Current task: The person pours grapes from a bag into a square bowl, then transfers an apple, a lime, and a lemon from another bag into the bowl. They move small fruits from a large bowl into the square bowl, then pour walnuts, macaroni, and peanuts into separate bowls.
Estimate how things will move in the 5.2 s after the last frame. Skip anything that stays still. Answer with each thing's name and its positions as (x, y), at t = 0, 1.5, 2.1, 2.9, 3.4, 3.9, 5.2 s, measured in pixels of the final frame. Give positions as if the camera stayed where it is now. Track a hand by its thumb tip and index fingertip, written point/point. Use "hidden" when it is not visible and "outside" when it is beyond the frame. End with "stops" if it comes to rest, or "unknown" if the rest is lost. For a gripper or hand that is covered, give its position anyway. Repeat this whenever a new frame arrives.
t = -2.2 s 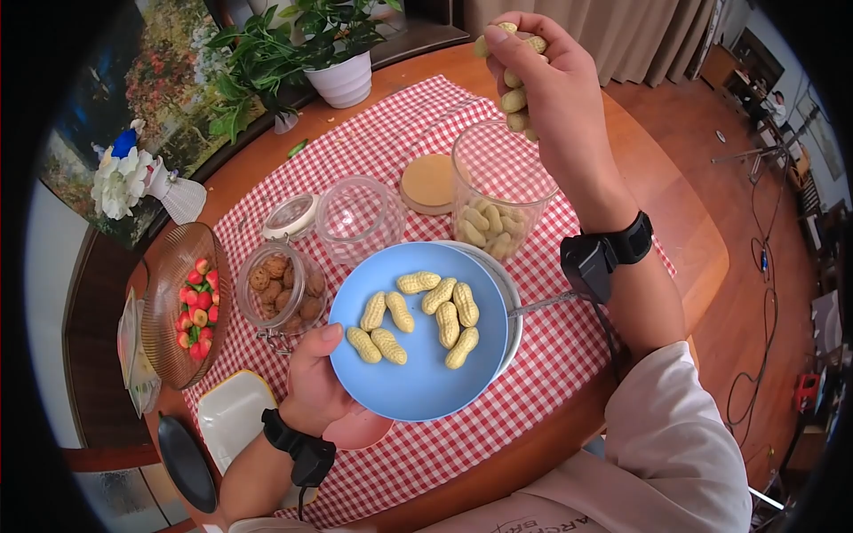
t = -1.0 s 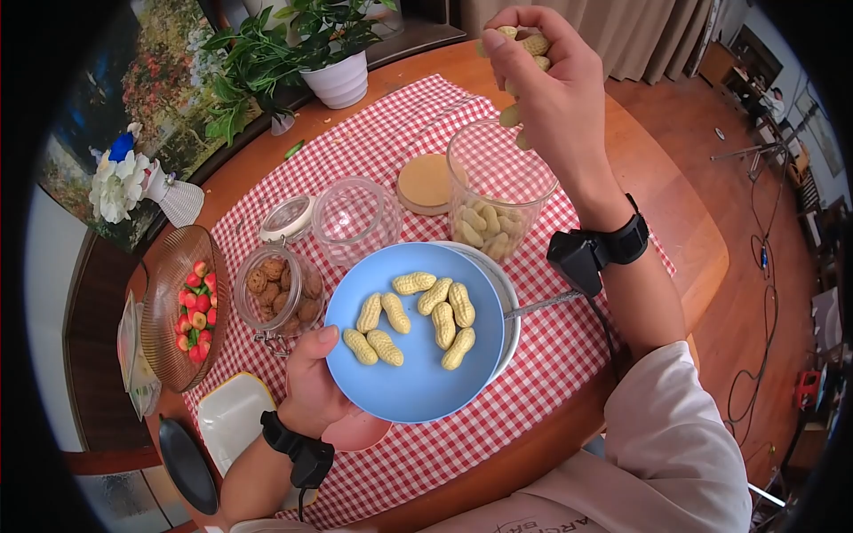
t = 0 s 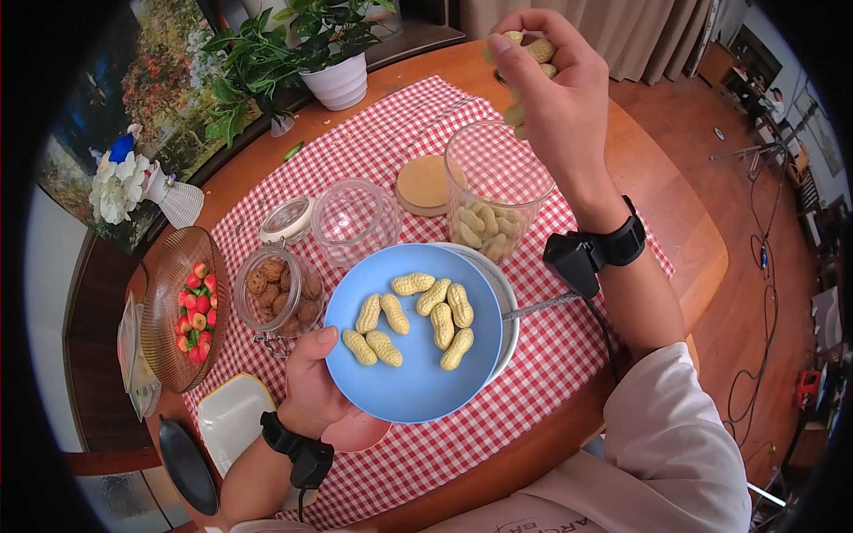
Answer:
handful of peanuts: (525, 73) (526, 96) (526, 118) (542, 85) (538, 85) (534, 89) hidden
right hand: (490, 36)/(492, 36) (522, 22)/(513, 73) (519, 22)/(504, 70) (553, 22)/(512, 83) (541, 22)/(503, 81) (534, 25)/(502, 89) (505, 29)/(496, 92)

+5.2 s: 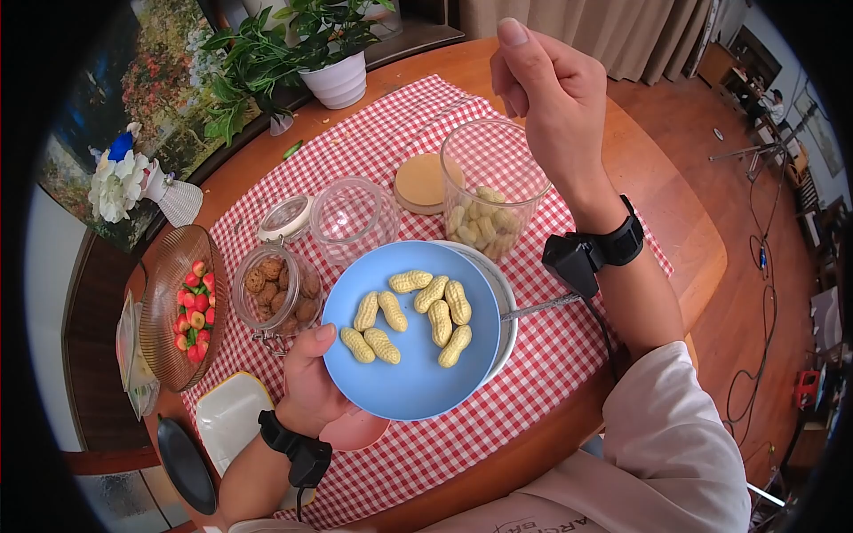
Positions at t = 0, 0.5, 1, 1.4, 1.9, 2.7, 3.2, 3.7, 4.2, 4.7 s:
blue shallow bowl: (411, 330) (403, 339) (396, 337) (396, 342) (393, 339) (401, 331) (416, 336) (413, 319) stops
handful of peanuts: (411, 317) (371, 347) (417, 359) (408, 368) (422, 389) (379, 277) (367, 339) (416, 161) (484, 90) (484, 89)
left hand: (318, 318)/(375, 291) (319, 314)/(375, 293) (322, 311)/(378, 304) (322, 309)/(373, 307) (322, 308)/(377, 307) (323, 311)/(373, 302) (330, 327)/(384, 333) (329, 315)/(386, 314) (329, 316)/(382, 303) (328, 315)/(383, 302)
right hand: (504, 27)/(496, 90) (418, 383)/(373, 357) (432, 379)/(400, 358) (419, 382)/(399, 377) (447, 450)/(421, 400) (360, 331)/(350, 305) (383, 349)/(361, 324) (388, 219)/(369, 179) (456, 73)/(440, 69) (448, 81)/(440, 80)

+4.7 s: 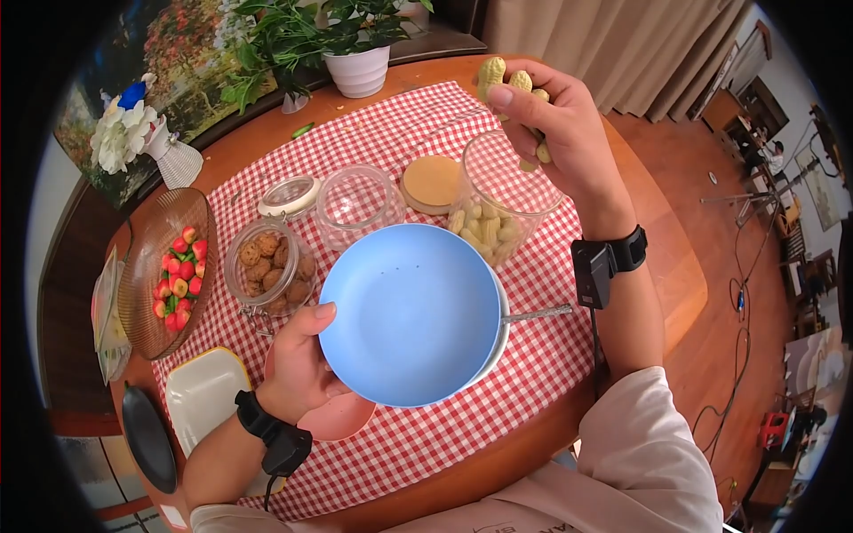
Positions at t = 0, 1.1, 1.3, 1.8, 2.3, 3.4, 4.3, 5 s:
handful of peanuts: (520, 104) (588, 96) (573, 96) (569, 95) (575, 103) (536, 129) (558, 116) (565, 104)
right hand: (490, 90)/(479, 87) (547, 100)/(534, 83) (534, 106)/(518, 87) (532, 113)/(518, 88) (538, 85)/(509, 69) (514, 66)/(484, 64) (548, 59)/(521, 50) (555, 58)/(526, 49)

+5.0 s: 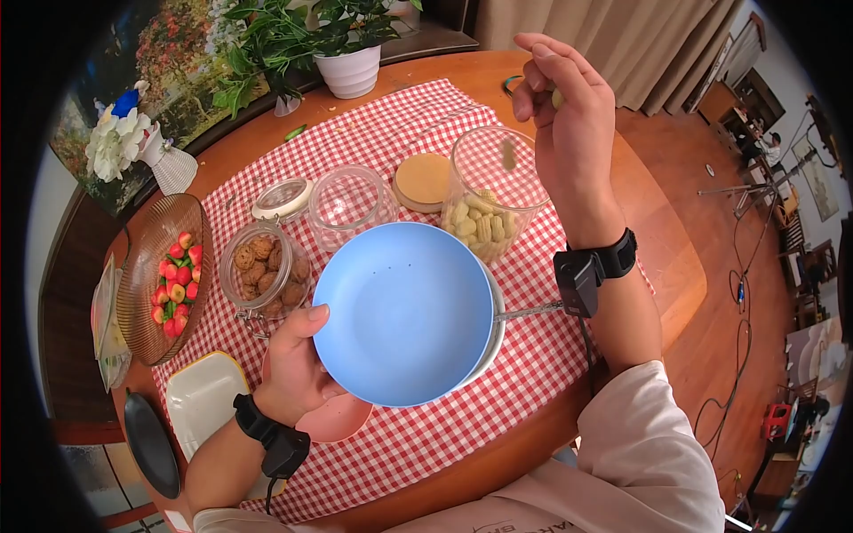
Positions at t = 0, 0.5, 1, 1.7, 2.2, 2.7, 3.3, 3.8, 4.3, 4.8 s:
blue shallow bowl: (403, 314) (402, 314) (402, 314) (402, 314) (401, 314) (401, 313) (402, 313) (413, 316) (625, 224) (574, 275)
handful of peanuts: (554, 97) (555, 95) (560, 97) (549, 97) (555, 97) (566, 84) hidden hidden hidden hidden
left hand: (319, 298)/(374, 289) (319, 299)/(374, 290) (319, 300)/(374, 290) (314, 303)/(371, 288) (320, 298)/(374, 287) (320, 297)/(373, 285) (319, 302)/(372, 287) (318, 305)/(370, 306) (322, 303)/(381, 314) (319, 316)/(378, 320)
right hand: (543, 51)/(513, 43) (544, 54)/(514, 43) (545, 56)/(531, 35) (564, 36)/(530, 58) (576, 38)/(545, 64) (576, 43)/(546, 65) (562, 44)/(537, 63) (441, 243)/(395, 227) (633, 180)/(615, 163) (478, 156)/(448, 131)

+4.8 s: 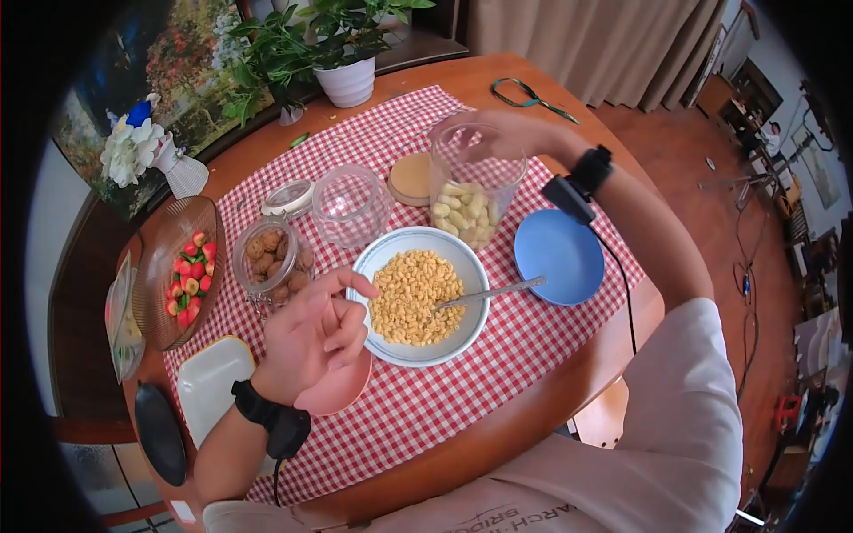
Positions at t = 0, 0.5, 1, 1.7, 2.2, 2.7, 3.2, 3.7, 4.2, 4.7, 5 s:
round wooden lid: (416, 177) (428, 167) (482, 131) (475, 166) (506, 91) (514, 95) stops
tall clear jar with peanuts: (473, 181) (473, 181) (473, 181) (478, 208) (496, 139) stops
short clear round jar: (352, 205) (352, 205) (352, 205) (352, 205) (352, 205) (352, 205) (352, 205) (351, 205) (372, 228) stops
white bowl of macaroni: (418, 296) (418, 296) (418, 296) (418, 296) (418, 296) (418, 296) (418, 296) (415, 298) (423, 319) (417, 323) (415, 326)
metal spoon: (489, 293) (489, 293) (489, 293) (489, 293) (489, 293) (489, 293) (446, 268) (440, 243) (444, 254) (440, 253) (451, 254)
left hand: (317, 286)/(371, 294) (284, 295)/(339, 303) (442, 193)/(430, 132) (487, 209)/(459, 120) (316, 271)/(315, 233) (329, 344)/(348, 310) (320, 343)/(330, 285) (370, 244)/(351, 211) (371, 239)/(360, 253) (374, 264)/(372, 244) (366, 265)/(361, 243)
right hand: (463, 152)/(435, 132) (448, 191)/(406, 161) (498, 145)/(468, 112) (456, 179)/(458, 109) (484, 123)/(486, 75) (446, 179)/(461, 127) (473, 252)/(469, 239) (434, 221)/(422, 224) (440, 257)/(431, 255) (436, 264)/(428, 262) (445, 227)/(438, 252)

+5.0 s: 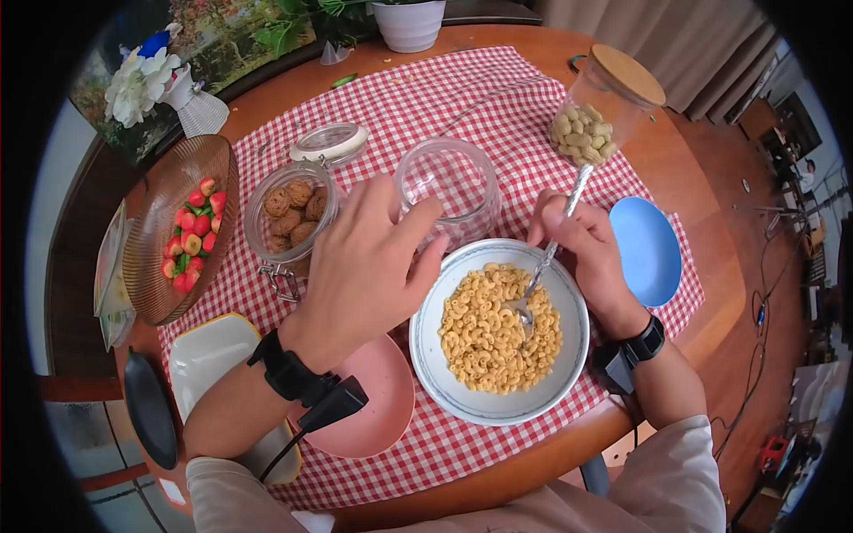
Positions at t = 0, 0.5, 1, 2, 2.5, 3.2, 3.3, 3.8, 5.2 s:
short clear round jar: (448, 191) (441, 200) (451, 213) (454, 203) (460, 209) stops
metal spoon: (550, 248) (559, 261) (568, 260) (547, 278) (566, 276) (536, 278) (533, 279) (536, 203) (548, 272)
left hand: (433, 243)/(430, 213) (437, 246)/(413, 217) (447, 262)/(412, 235) (441, 258)/(427, 215) (444, 274)/(426, 221) (447, 270)/(428, 216) (446, 270)/(427, 216) (453, 266)/(433, 200) (440, 271)/(428, 221)
right hand: (548, 212)/(530, 242) (615, 187)/(580, 236) (636, 192)/(611, 237) (548, 209)/(554, 259) (593, 198)/(581, 252) (579, 211)/(550, 253) (580, 207)/(552, 251) (616, 175)/(590, 190) (598, 185)/(573, 228)

